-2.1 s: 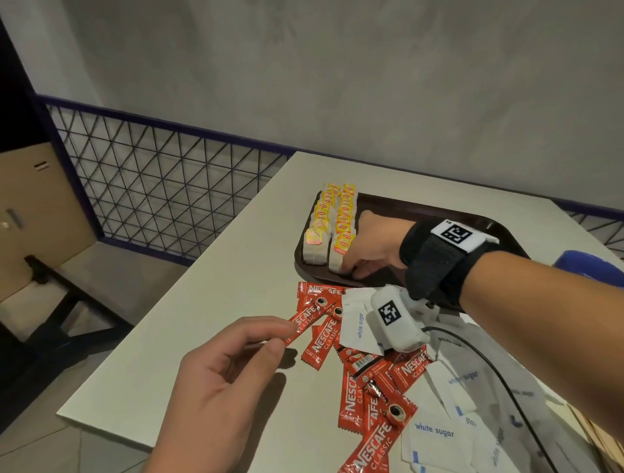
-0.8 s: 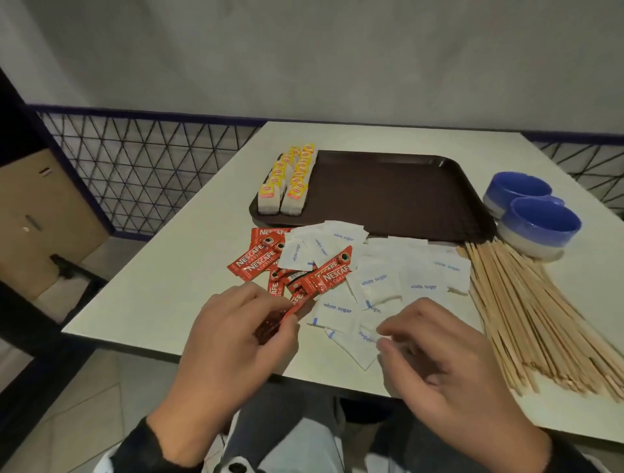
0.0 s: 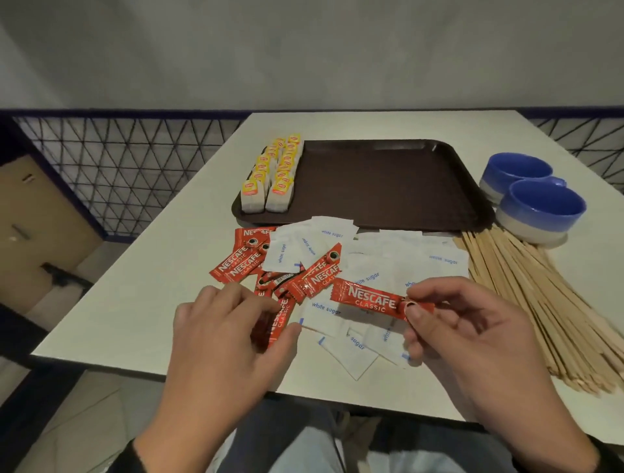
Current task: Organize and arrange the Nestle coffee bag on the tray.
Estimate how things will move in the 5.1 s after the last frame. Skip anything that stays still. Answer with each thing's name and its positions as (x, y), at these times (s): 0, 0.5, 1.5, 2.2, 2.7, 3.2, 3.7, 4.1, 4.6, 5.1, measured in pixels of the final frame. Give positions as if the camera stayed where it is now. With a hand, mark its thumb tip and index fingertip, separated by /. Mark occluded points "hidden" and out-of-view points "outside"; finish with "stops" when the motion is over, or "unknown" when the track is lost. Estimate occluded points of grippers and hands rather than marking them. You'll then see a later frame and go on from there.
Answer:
red Nescafe coffee sachet: (380, 300) (364, 313) (363, 328) (354, 331) (346, 345) hidden hidden hidden hidden hidden
red Nescafe coffee sachet: (279, 318) (260, 282) (363, 315) (354, 315) (348, 327) hidden hidden hidden hidden hidden
left hand: (299, 334)/(282, 323) (235, 309)/(241, 301) (349, 328)/(343, 280) (342, 327)/(341, 284) (335, 337)/(330, 290) unknown
right hand: (408, 318)/(410, 302) (397, 329)/(395, 332) (389, 346)/(393, 324) (380, 342)/(378, 315) (364, 366)/(344, 338) unknown

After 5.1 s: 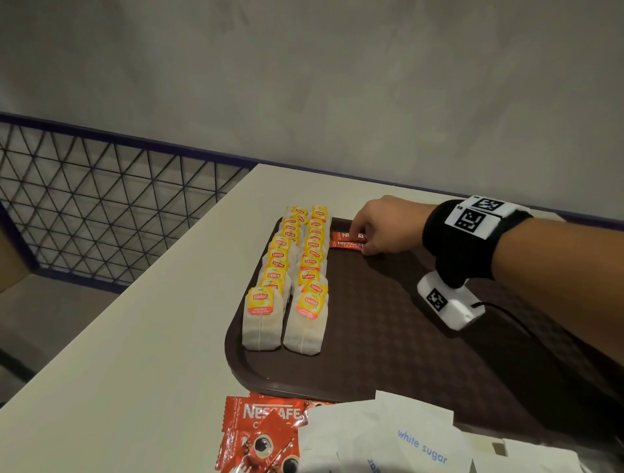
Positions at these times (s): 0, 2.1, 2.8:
red Nescafe coffee sachet: (246, 460) (246, 460) outside
red Nescafe coffee sachet: (282, 467) (282, 467) outside

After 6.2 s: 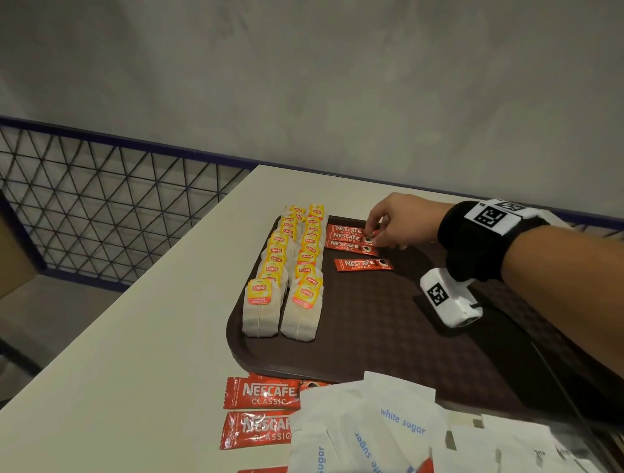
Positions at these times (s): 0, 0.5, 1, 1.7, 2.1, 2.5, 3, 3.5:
red Nescafe coffee sachet: (363, 264) (363, 264) hidden hidden hidden (345, 250) stops

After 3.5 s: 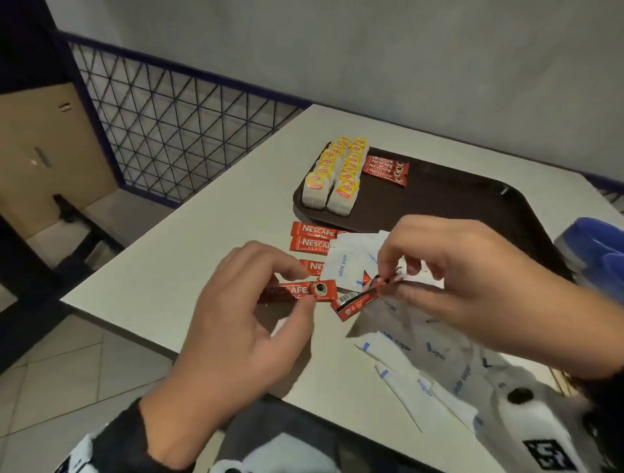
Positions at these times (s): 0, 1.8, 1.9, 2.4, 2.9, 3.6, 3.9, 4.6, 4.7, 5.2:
red Nescafe coffee sachet: (375, 287) hidden hidden hidden hidden hidden (377, 174) stops
red Nescafe coffee sachet: (383, 284) hidden (391, 207) (391, 207) (391, 207) (391, 207) hidden hidden hidden hidden

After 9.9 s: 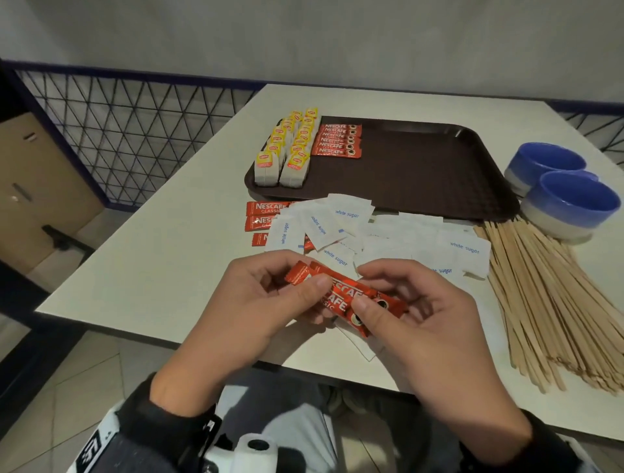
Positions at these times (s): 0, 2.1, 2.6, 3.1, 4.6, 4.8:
red Nescafe coffee sachet: (334, 300) (344, 169) (334, 166) hidden hidden (331, 160)
red Nescafe coffee sachet: (353, 290) (368, 177) (363, 173) hidden (316, 149) (316, 149)
left hand: (325, 285)/(329, 282) (198, 238)/(199, 237) unknown
right hand: (357, 308)/(360, 282) (356, 163)/(356, 159) (344, 159)/(350, 141) unknown

